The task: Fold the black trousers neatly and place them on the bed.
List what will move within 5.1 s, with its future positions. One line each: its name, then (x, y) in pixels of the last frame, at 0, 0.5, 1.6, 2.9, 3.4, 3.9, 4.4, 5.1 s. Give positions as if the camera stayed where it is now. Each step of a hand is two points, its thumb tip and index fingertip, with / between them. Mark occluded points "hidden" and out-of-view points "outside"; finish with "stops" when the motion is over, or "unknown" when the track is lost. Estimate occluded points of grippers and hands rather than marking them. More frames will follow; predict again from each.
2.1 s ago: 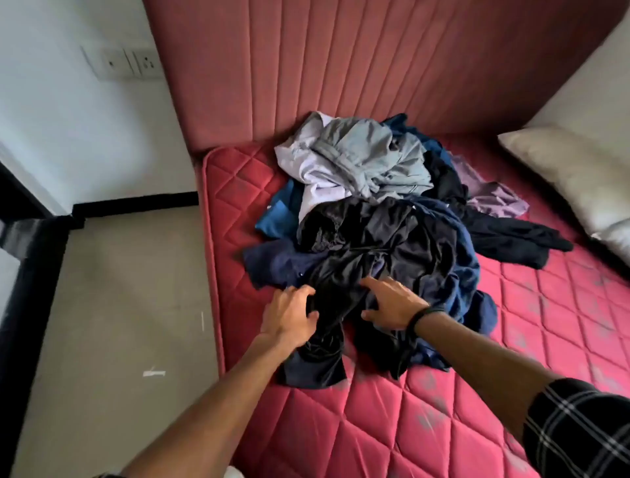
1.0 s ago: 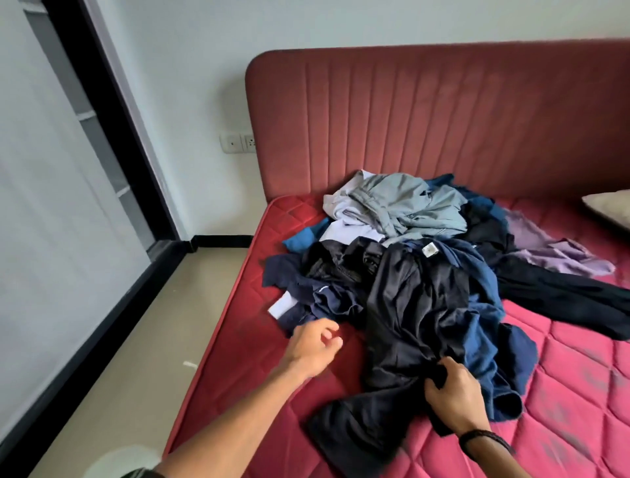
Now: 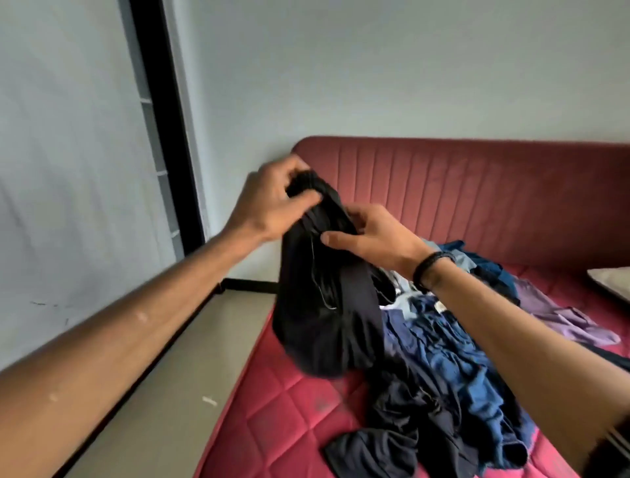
black trousers: (340, 325) (194, 316) (410, 235) (587, 174) outside (497, 26) (494, 61) outside
left hand: (312, 184)/(307, 176) (264, 116)/(279, 104) (308, 129)/(275, 135) (470, 180)/(438, 123) (520, 139)/(450, 157) outside outside outside
right hand: (320, 257)/(321, 244) (342, 233)/(335, 206) (514, 152)/(528, 135) outside outside outside outside outside

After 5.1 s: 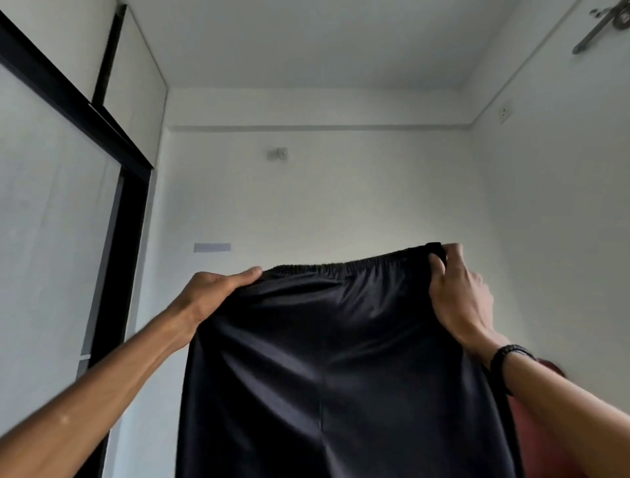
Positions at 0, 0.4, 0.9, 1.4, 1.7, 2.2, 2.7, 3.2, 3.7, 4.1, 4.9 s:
black trousers: (340, 375) (342, 360) (411, 327) outside outside outside (242, 310) outside outside outside outside
left hand: (260, 271)/(256, 289) (253, 264)/(248, 269) (348, 246)/(361, 245) (325, 355)/(321, 343) (303, 407)/(292, 371) (251, 319)/(224, 321) outside (375, 260)/(350, 283) outside outside unknown
right hand: (433, 258)/(440, 260) (434, 244)/(433, 251) unknown

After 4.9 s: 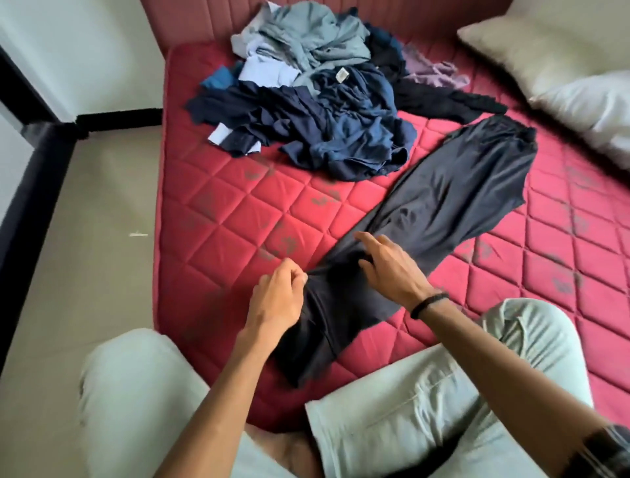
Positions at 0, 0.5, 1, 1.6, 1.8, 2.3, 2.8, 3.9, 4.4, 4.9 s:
black trousers: (428, 217) (405, 239) (385, 259) (394, 234) (390, 235) (363, 260) (398, 234) (409, 213) (406, 218) (397, 225)
left hand: (302, 278)/(299, 283) (289, 299)/(279, 298) (286, 313)/(274, 308) (274, 311)/(265, 311) (250, 289)/(245, 310) (155, 247)/(158, 258) (367, 150)/(377, 151) (408, 244)/(395, 219) (400, 245)/(386, 219) (381, 271)/(358, 229)
right hand: (357, 268)/(354, 237) (308, 370)/(316, 326) (383, 209)/(375, 210) (392, 292)/(369, 268) (366, 309)/(354, 277) (187, 286)/(193, 300) (411, 183)/(402, 184) (453, 177)/(460, 165) (458, 180)/(471, 177) (460, 205)/(469, 206)

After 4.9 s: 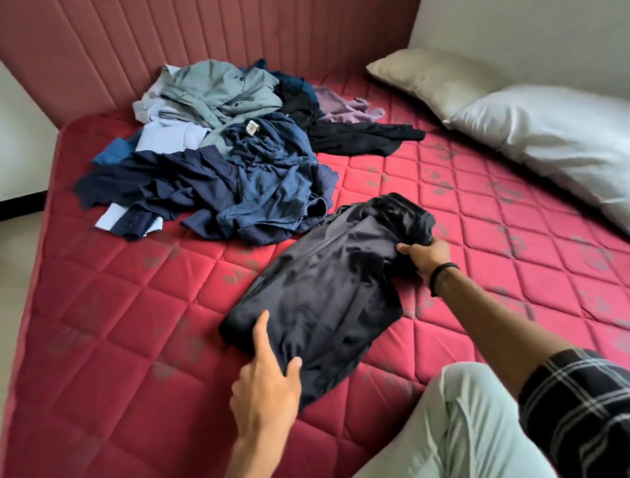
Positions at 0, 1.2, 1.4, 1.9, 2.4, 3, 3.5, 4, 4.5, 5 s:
black trousers: (325, 291) (232, 382) (234, 380) (239, 378) (239, 378) (237, 376) (179, 412) (175, 414) (199, 418) (269, 393)
left hand: (304, 367)/(268, 318) (342, 324)/(335, 324) (355, 321)/(348, 324) (357, 322)/(352, 318) (357, 328)/(360, 326) (364, 334)/(339, 300) (238, 324)/(272, 340) (102, 455)/(108, 455) outside (223, 313)/(202, 287)
right hand: (393, 249)/(404, 246) (360, 301)/(366, 297) (347, 316)/(349, 300) (357, 292)/(357, 293) (347, 307)/(363, 313) (369, 307)/(395, 289) (253, 396)/(240, 352) (148, 431)/(153, 372) (143, 374)/(176, 327) (315, 385)/(325, 373)

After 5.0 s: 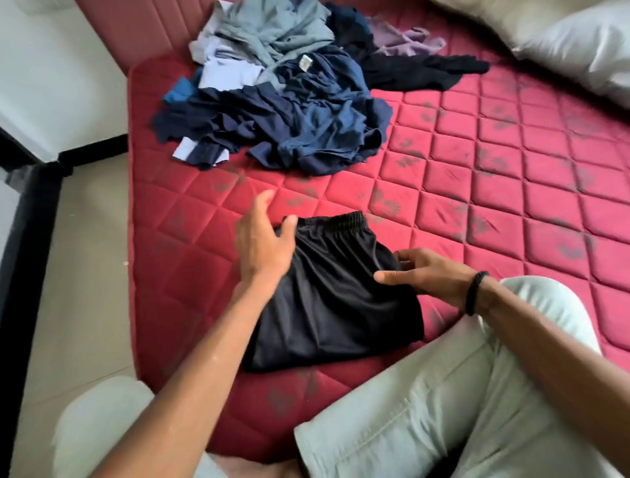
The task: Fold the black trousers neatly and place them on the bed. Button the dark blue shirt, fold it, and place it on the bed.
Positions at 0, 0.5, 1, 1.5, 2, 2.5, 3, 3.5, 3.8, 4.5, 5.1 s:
black trousers: (330, 294) (334, 294) (455, 227) (558, 146) (532, 154) (502, 186) stops
dark blue button shirt: (226, 120) (226, 120) (226, 120) (226, 120) (226, 120) (226, 120) (259, 137) (271, 175) (262, 190) (324, 182) (355, 177)
blue T-shirt: (330, 110) (330, 110) (330, 110) (330, 110) (330, 110) (330, 110) (333, 141) (337, 184) (332, 189) (379, 133) (452, 98)
left hand: (295, 221)/(276, 199) (279, 287)/(252, 269) (371, 246)/(356, 238) (489, 149)/(479, 128) (464, 182)/(459, 159) (324, 194)/(309, 178) (300, 210)/(298, 184) (278, 279)/(283, 261) (253, 279)/(253, 265) (311, 310)/(264, 246) (290, 305)/(287, 292)
right hand: (374, 281)/(381, 276) (352, 271)/(366, 278) (440, 239)/(427, 240) (570, 192)/(592, 198) (497, 204)/(512, 181) (369, 174)/(357, 132) (326, 214)/(326, 199) (321, 301)/(331, 273) (307, 308)/(324, 279) (390, 47)/(337, 13) (399, 10)/(381, 3)

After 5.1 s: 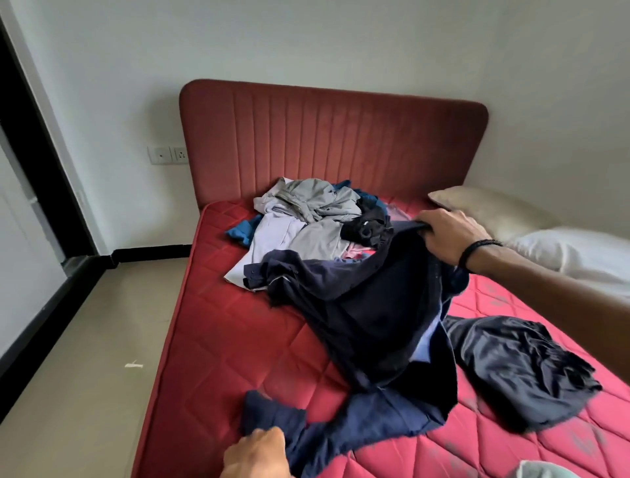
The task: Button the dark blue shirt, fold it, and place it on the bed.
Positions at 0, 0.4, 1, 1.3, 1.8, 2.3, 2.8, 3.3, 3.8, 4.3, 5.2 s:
dark blue button shirt: (374, 325) (346, 370) (286, 369) (298, 355) (275, 222) outside (290, 115) (300, 406) outside outside outside
blue T-shirt: (455, 281) (395, 308) (450, 128) (389, 270) stops
left hand: (312, 446)/(308, 431) (306, 298)/(335, 269) (223, 294)/(210, 298) (275, 234)/(264, 202) outside unknown
right hand: (419, 234)/(408, 226) (400, 350)/(399, 321) (393, 194)/(389, 165) (327, 274)/(323, 252) (360, 181)/(365, 176) unknown

